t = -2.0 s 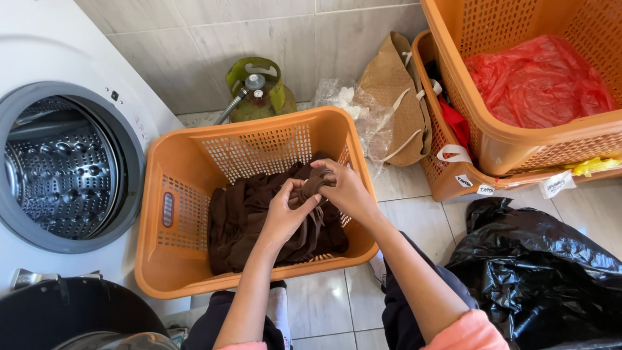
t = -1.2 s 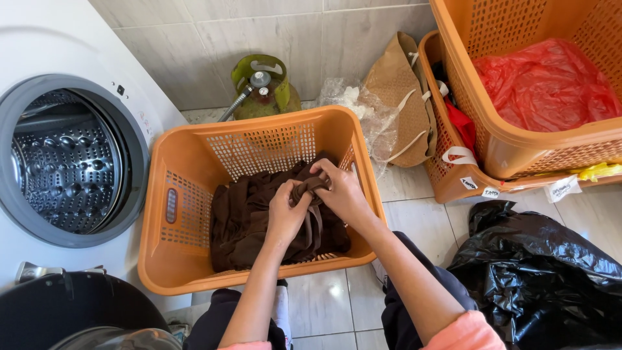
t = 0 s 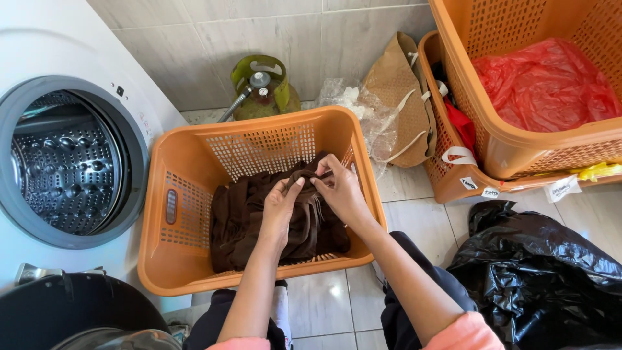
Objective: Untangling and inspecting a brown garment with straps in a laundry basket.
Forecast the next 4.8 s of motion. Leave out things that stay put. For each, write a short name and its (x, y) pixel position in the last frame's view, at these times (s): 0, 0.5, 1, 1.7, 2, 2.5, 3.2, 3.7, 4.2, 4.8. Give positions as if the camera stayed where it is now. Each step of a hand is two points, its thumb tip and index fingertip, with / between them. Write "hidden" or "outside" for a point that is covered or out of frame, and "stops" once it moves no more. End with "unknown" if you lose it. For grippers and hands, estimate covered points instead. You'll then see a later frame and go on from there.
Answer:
left hand: (302, 182)/(303, 179) (298, 181)/(302, 174) (307, 185)/(308, 178) (313, 206)/(307, 184) (315, 207)/(306, 185) (311, 199)/(307, 167) (307, 197)/(303, 162) (307, 199)/(307, 178) (311, 200)/(311, 181) (313, 205)/(315, 184)
right hand: (315, 184)/(319, 176) (313, 185)/(306, 178) (313, 197)/(312, 182) (316, 200)/(314, 186) (319, 198)/(321, 192) (318, 211)/(321, 190) (314, 199)/(317, 190) (320, 205)/(316, 169) (316, 197)/(317, 191) (322, 186)/(318, 180)

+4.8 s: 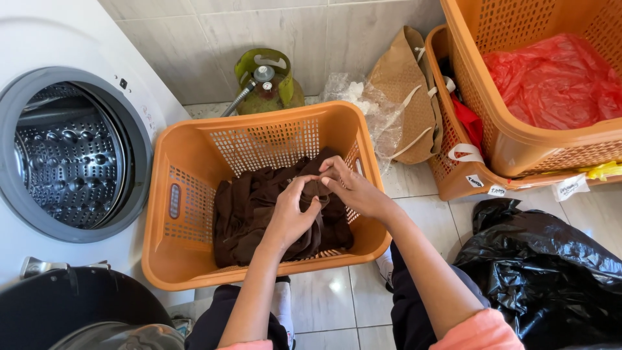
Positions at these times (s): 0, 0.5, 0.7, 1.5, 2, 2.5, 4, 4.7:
brown garment with straps: (315, 206) (317, 203) (318, 200) (325, 205) (328, 197) (330, 199) (331, 205) (321, 201)
left hand: (317, 200)/(319, 178) (327, 206)/(322, 179) (326, 210)/(321, 180) (329, 190)/(325, 176) (347, 211)/(326, 166) (326, 209)/(331, 172) (352, 206)/(344, 187) (312, 201)/(309, 197)
right hand: (326, 181)/(322, 175) (321, 179)/(321, 167) (326, 175)/(330, 161) (319, 172)/(324, 162) (355, 154)/(365, 145) (364, 150)/(370, 140) (348, 198)/(329, 166) (365, 149)/(360, 123)

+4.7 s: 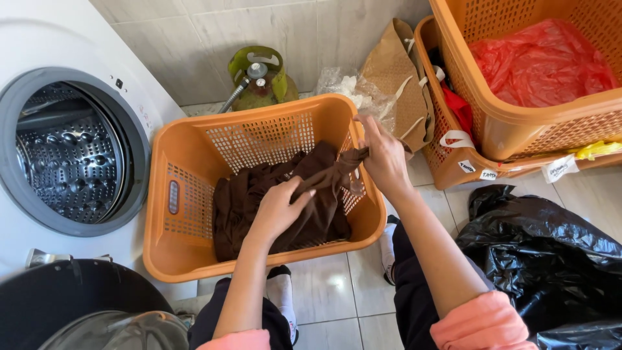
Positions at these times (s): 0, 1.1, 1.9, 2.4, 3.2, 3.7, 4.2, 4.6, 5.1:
brown garment with straps: (319, 196) (298, 179) (351, 192) (318, 198) (327, 187) (333, 187) (341, 190) (336, 189) (328, 184)
left hand: (310, 197)/(307, 193) (260, 153)/(240, 139) (323, 174)/(327, 168) (290, 162)/(298, 160) (313, 159)/(299, 151) (300, 155)/(295, 154) (317, 159)/(327, 161) (301, 157)/(313, 165) (326, 166)/(312, 168)
right hand: (360, 144)/(354, 119) (340, 140)/(334, 145) (370, 124)/(369, 141) (327, 190)/(331, 159) (360, 154)/(358, 144) (361, 145)/(356, 148) (366, 166)/(365, 153) (354, 170)/(350, 160) (344, 153)/(335, 147)

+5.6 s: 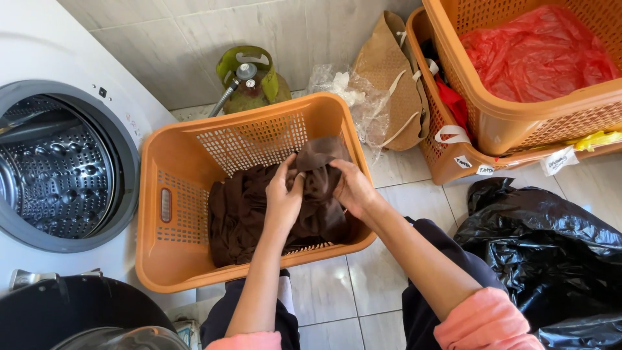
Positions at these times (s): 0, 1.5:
left hand: (303, 176)/(293, 156) (302, 171)/(301, 169)
right hand: (332, 162)/(324, 158) (340, 142)/(332, 147)

